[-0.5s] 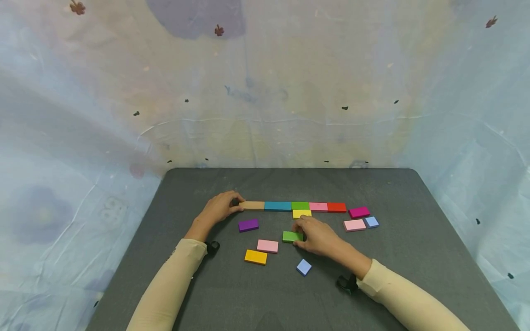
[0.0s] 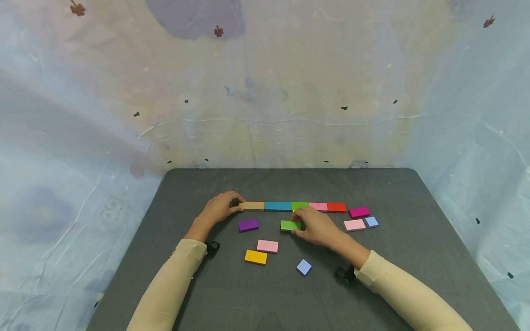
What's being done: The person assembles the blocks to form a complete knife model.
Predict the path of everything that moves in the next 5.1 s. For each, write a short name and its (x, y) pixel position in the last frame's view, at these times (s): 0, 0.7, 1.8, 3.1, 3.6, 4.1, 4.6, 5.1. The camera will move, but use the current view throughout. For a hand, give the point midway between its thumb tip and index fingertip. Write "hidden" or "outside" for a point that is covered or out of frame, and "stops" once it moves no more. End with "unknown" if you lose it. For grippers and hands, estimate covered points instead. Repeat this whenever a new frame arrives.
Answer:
green rectangular block: (291, 225) (284, 214) stops
right hand: (289, 229) (283, 217) (281, 216) (283, 216) (300, 220) (324, 231) (338, 248) (339, 253)

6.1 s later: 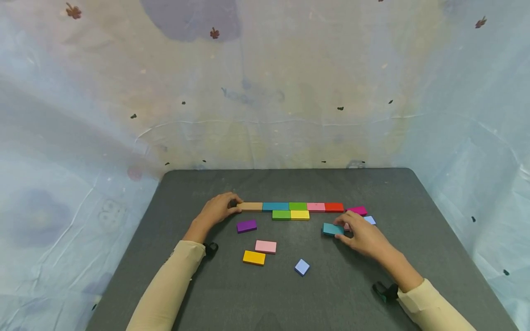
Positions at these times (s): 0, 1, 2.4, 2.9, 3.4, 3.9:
teal rectangular block: (333, 230) (321, 215) stops
right hand: (333, 233) (320, 218) (317, 217) (314, 216) (297, 223) (281, 235)

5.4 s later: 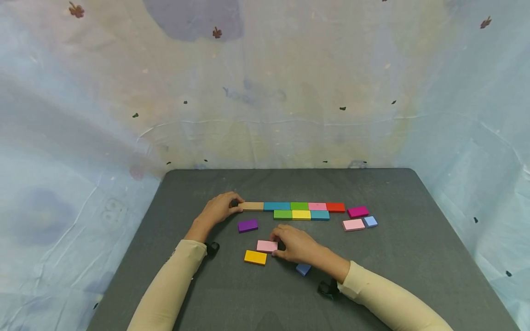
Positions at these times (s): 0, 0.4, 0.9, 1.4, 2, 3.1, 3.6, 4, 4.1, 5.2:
light pink rectangular block: (267, 246) (269, 245) (278, 235) (295, 227) (303, 225) stops
right hand: (268, 251) (270, 248) (280, 238) (297, 230) (305, 228) (302, 227) (302, 227) (301, 227) (300, 226) (266, 248)

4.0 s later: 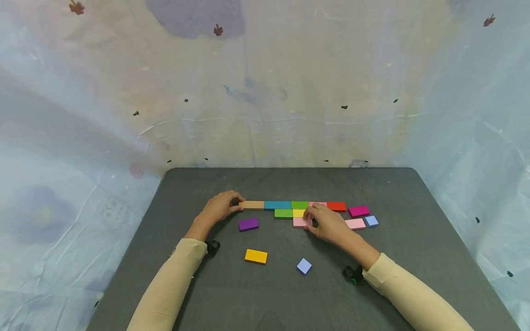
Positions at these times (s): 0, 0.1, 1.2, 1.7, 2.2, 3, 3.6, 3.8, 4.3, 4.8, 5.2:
orange-yellow rectangular block: (257, 257) (257, 257) (257, 257) (257, 257) (255, 257) (269, 238) (280, 224) stops
right hand: (302, 226) (301, 225) (266, 247) (257, 259) (255, 262) (269, 242) (280, 227) (281, 225) stops

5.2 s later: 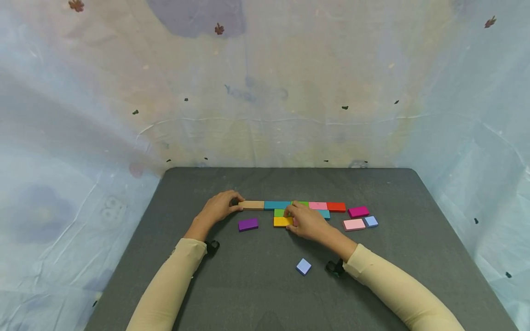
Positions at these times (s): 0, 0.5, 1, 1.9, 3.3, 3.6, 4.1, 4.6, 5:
light pink rectangular block: (354, 224) (354, 224) (354, 224) hidden (354, 224) (349, 224) (338, 224) (327, 223) (324, 222)
right hand: (283, 225) (283, 225) (290, 221) (332, 223) (354, 226) (350, 226) (339, 226) (328, 226) (324, 225)

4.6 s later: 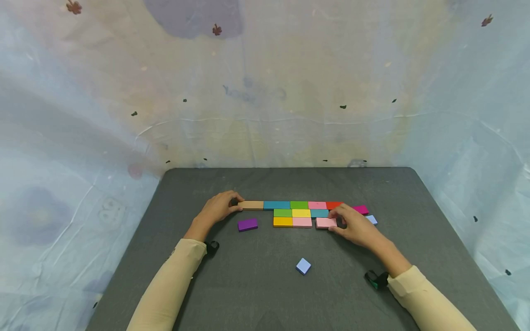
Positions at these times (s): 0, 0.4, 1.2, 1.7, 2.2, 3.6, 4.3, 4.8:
right hand: (327, 225) (323, 225) (321, 225) (321, 224) (320, 224) (272, 221) (253, 223) (248, 227)

